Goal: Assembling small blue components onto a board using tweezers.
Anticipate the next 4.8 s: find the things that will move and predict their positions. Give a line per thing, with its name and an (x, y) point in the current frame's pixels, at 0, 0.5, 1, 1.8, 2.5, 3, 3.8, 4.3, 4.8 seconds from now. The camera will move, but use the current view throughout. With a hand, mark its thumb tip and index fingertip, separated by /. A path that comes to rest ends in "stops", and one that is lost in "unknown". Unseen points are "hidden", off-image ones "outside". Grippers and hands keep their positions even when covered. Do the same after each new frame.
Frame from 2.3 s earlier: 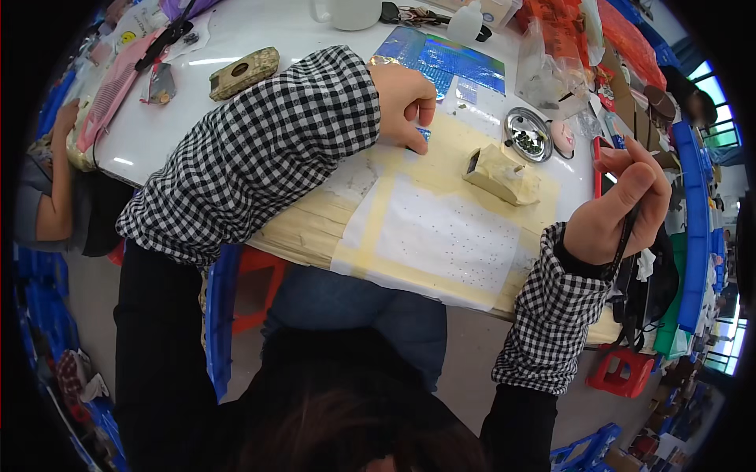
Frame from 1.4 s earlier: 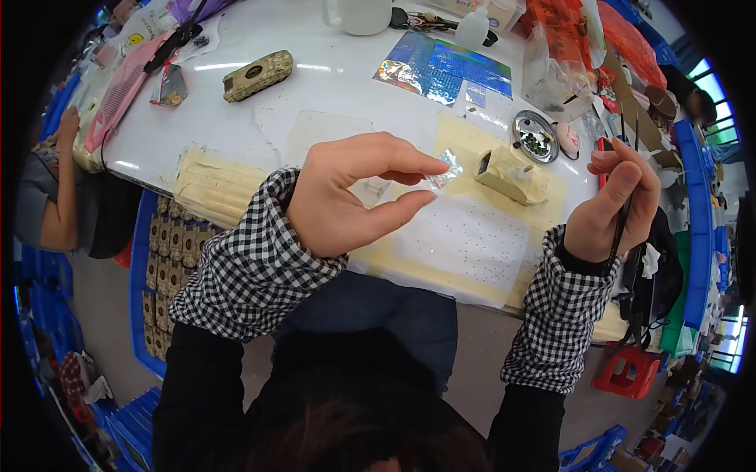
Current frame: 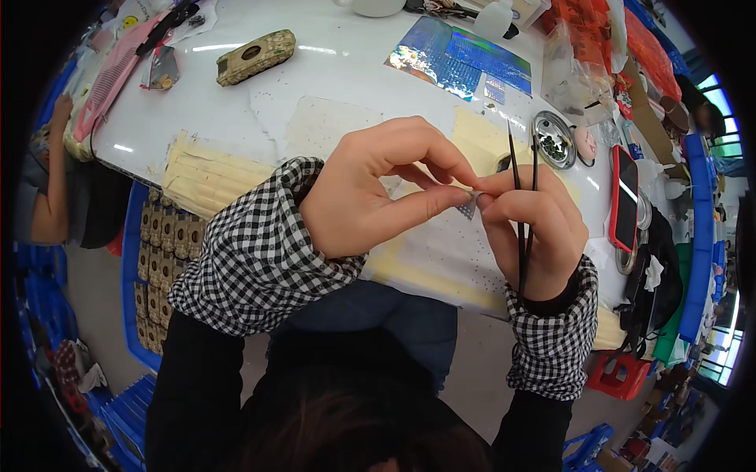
small blue holographic sticker: (468, 204) (473, 209) (464, 199) (455, 185) (456, 165) (463, 174) (462, 189) (472, 183) (474, 179)
black tweezers: (524, 212) (527, 211) (520, 213) (524, 219) (510, 216) (518, 217) (527, 217) (542, 211) (550, 207)
left hand: (450, 202)/(465, 181) (455, 204)/(460, 187) (444, 198)/(453, 185) (445, 173)/(458, 190) (438, 170)/(438, 159) (441, 178)/(439, 167) (437, 189)/(435, 179) (446, 193)/(451, 165) (452, 202)/(454, 170)
right hand: (486, 204)/(496, 204) (487, 207)/(499, 207) (479, 207)/(492, 207) (479, 208)/(492, 211) (457, 209)/(483, 199) (474, 195)/(489, 193) (474, 198)/(499, 203) (491, 185)/(513, 188) (501, 181)/(520, 182)

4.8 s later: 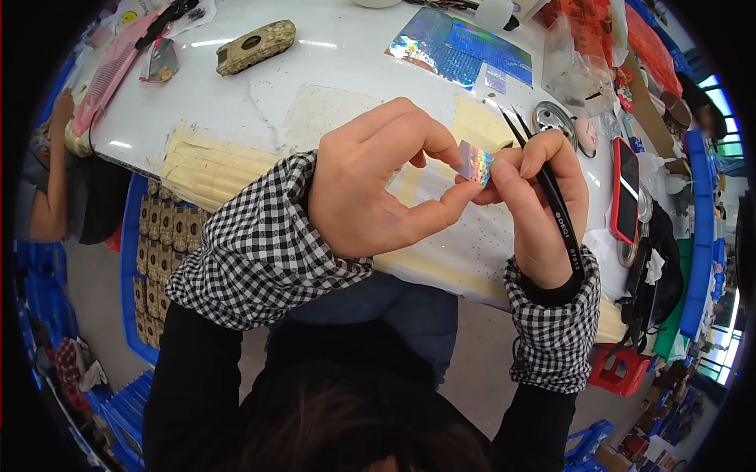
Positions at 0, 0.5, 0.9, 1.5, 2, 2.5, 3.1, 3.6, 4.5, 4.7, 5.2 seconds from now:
small blue holographic sticker: (475, 164) (466, 164) (460, 166) (452, 141) (446, 133) (449, 139) (449, 140) (449, 141) (446, 134) (448, 137) (450, 140)
black tweezers: (552, 192) (533, 206) (536, 205) (543, 197) (537, 209) (528, 213) (525, 219) (525, 217) (529, 210) (521, 211) (519, 218)
left hand: (453, 187)/(456, 154) (432, 102)/(446, 172) (449, 152)/(452, 164) (444, 143)/(446, 147) (442, 134)/(443, 142) (440, 136)/(447, 143) (442, 139)/(448, 144) (439, 140)/(448, 146) (436, 134)/(441, 139) (439, 132)/(444, 144) (443, 136)/(448, 145)
right hand: (503, 166)/(522, 168) (485, 178)/(503, 188) (480, 176)/(505, 172) (570, 228)/(535, 122) (489, 187)/(504, 142) (475, 183)/(485, 146) (475, 182)/(484, 149) (475, 179)/(483, 150) (474, 186)/(488, 143) (474, 193)/(483, 147) (468, 195)/(472, 146)

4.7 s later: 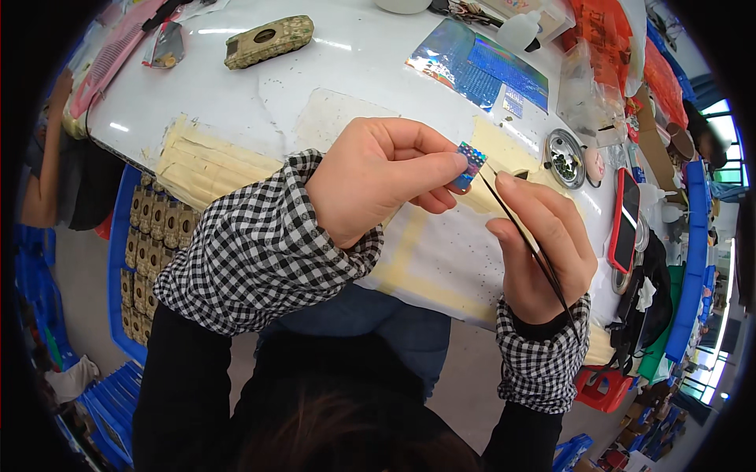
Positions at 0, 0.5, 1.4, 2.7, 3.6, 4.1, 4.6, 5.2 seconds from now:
small blue holographic sticker: (468, 164) (470, 168) hidden (473, 172) (454, 139) (457, 143) (470, 168) (471, 169)
black tweezers: (535, 249) (532, 256) (524, 265) (506, 273) (483, 279) (538, 263) (539, 249) (540, 247)
right hand: (488, 225)/(506, 181) (482, 225)/(495, 179) (477, 226)/(490, 188) (470, 229)/(482, 188) (453, 247)/(450, 224) (490, 234)/(497, 207) (484, 225)/(503, 182) (486, 220)/(507, 181)

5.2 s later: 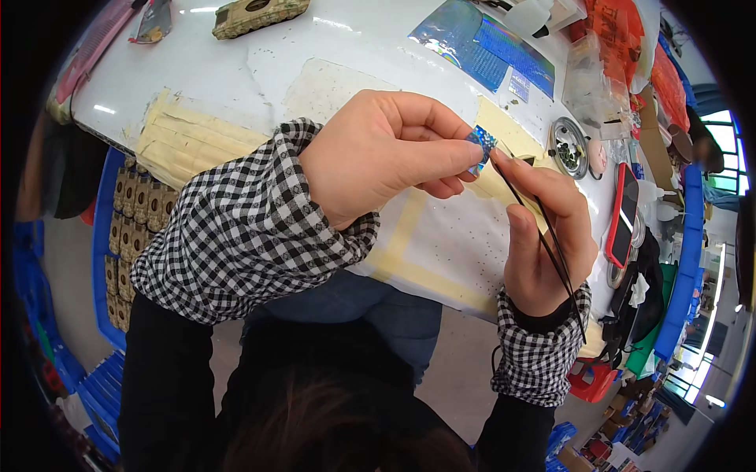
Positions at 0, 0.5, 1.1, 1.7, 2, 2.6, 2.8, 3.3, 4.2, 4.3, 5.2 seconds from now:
black tweezers: (549, 238) (519, 251) (500, 256) (506, 260) (511, 260) (511, 260) (517, 260) (516, 260) (524, 261) (524, 261) (509, 264)
right hand: (493, 206)/(517, 165) (476, 202)/(504, 165) (471, 210)/(490, 175) (473, 211)/(496, 176) (474, 213)/(500, 174) (473, 213)/(499, 174) (476, 213)/(501, 173) (476, 214)/(502, 175) (477, 217)/(503, 177) (477, 217)/(506, 177) (472, 215)/(495, 179)

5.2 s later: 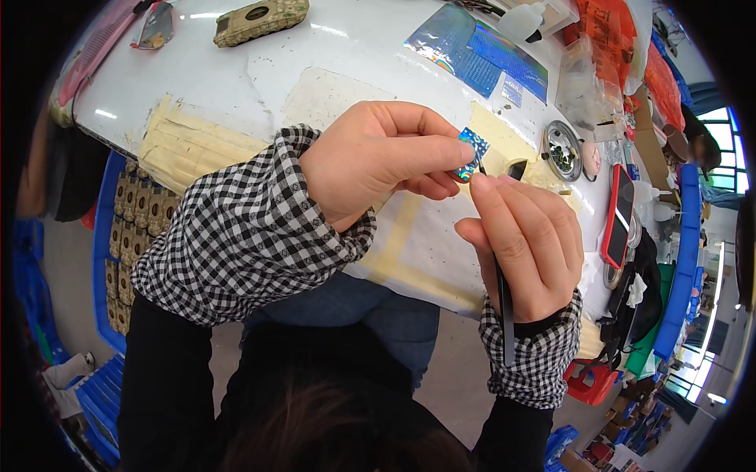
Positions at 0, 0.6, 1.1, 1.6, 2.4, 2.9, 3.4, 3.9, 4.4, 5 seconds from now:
black tweezers: (500, 263) (506, 266) (546, 242) (541, 241) (541, 242) (542, 243) (546, 245) (493, 258) (521, 257) (544, 245)
right hand: (463, 217)/(484, 181) (462, 236)/(481, 194) (495, 226)/(509, 177) (486, 220)/(501, 175) (486, 222)/(502, 177) (488, 217)/(500, 176) (487, 227)/(498, 189) (455, 235)/(460, 208) (489, 225)/(489, 206) (492, 219)/(512, 175)

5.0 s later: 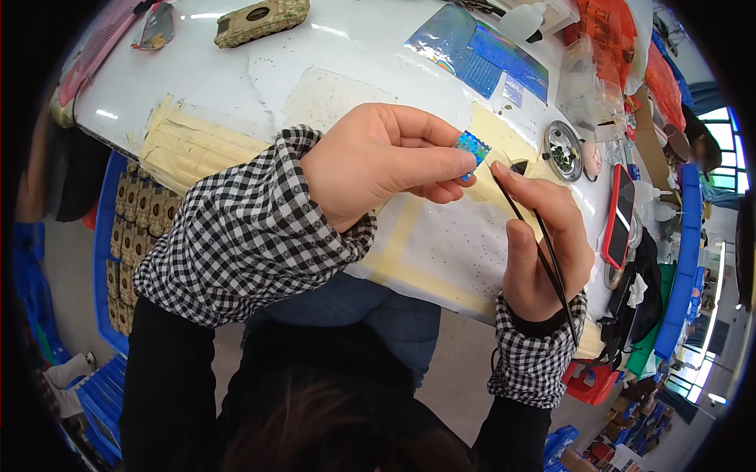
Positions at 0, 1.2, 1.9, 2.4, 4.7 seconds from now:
black tweezers: (545, 245) (538, 244) (496, 259) (489, 257) (493, 262)
right hand: (493, 220)/(513, 176) (490, 208)/(506, 172) (465, 213)/(489, 177) (466, 220)/(477, 183) (462, 222)/(477, 188)

